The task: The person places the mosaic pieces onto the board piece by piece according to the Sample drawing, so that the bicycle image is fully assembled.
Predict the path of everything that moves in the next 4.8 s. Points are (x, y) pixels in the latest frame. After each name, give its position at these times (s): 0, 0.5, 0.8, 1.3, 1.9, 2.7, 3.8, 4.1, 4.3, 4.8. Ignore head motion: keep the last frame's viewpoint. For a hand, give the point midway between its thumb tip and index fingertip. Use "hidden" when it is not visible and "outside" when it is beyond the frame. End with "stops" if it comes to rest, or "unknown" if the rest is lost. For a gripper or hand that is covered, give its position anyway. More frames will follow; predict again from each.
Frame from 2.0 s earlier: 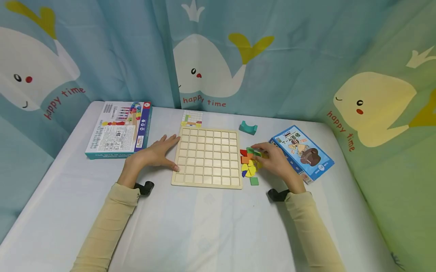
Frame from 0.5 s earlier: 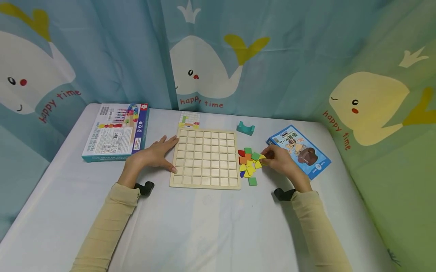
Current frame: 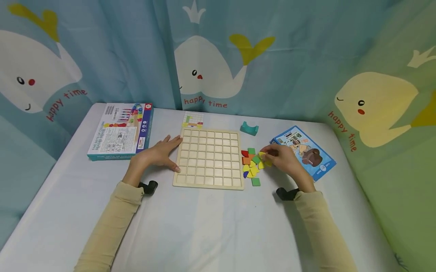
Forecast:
yellow mosaic piece: (262, 154) (244, 149) (235, 146) (221, 144) (209, 143) (201, 148) stops
right hand: (271, 154) (254, 150) (244, 147) (230, 143) (218, 142) (210, 146) (220, 147) (230, 149) (236, 150) (248, 151)

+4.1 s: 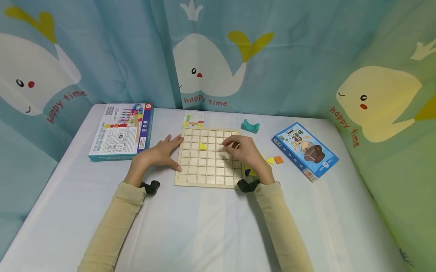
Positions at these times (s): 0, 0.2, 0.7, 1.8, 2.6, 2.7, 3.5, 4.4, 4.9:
green square mosaic piece: (258, 157) (258, 157) (258, 157) (258, 157) (259, 157) (259, 156) (241, 153) (222, 145) (204, 145)
right hand: (231, 148) (238, 148) (250, 149) (265, 154) (268, 156) (268, 155) (251, 150) (234, 143) (217, 143)

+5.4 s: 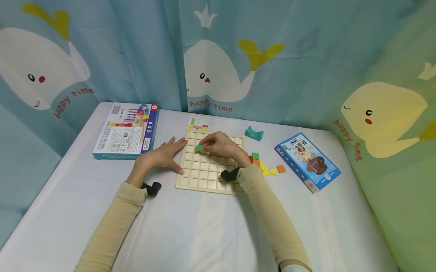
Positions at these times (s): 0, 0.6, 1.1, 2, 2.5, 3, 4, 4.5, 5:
green square mosaic piece: (255, 156) (255, 156) (255, 156) (255, 156) (255, 156) (255, 155) (252, 152) (236, 151) (220, 151)
right hand: (208, 148) (207, 150) (212, 149) (245, 152) (261, 154) (264, 156) (262, 150) (247, 150) (231, 150)

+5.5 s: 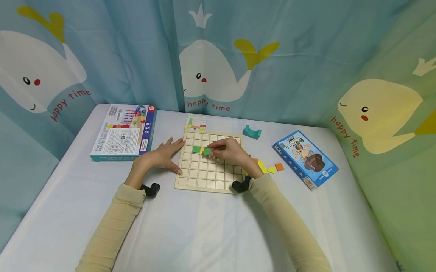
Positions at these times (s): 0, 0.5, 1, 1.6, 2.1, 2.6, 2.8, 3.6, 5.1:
green square mosaic piece: (207, 151) (196, 155) stops
green square mosaic piece: (257, 186) (257, 186) (257, 186) (257, 186) (257, 186) (257, 186) (257, 186) (258, 186) (232, 172)
right hand: (218, 151) (206, 155) (204, 157) (209, 157) (224, 162) (248, 172) (255, 177) (266, 188) (242, 171)

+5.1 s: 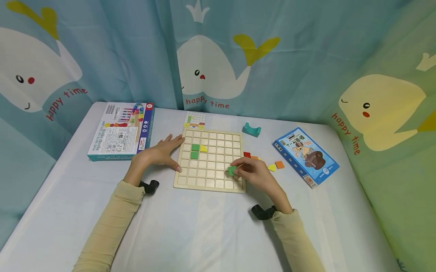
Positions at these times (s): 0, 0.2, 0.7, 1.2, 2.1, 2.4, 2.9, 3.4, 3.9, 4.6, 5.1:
green square mosaic piece: (232, 171) (227, 168) (213, 161) (200, 156) (194, 163) stops
right hand: (241, 169) (237, 167) (224, 162) (211, 157) (203, 164) (202, 164) (204, 164) (221, 153) (242, 146) (259, 149) (268, 156)

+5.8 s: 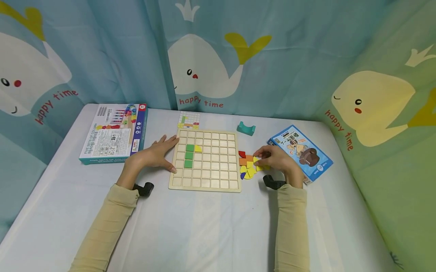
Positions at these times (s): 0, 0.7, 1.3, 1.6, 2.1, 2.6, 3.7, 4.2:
yellow mosaic piece: (256, 159) (253, 158) (239, 157) (230, 156) (219, 156) (209, 159) (182, 168) (178, 172)
right hand: (263, 161) (261, 155) (247, 154) (239, 153) (228, 154) (219, 157) (192, 166) (188, 170)

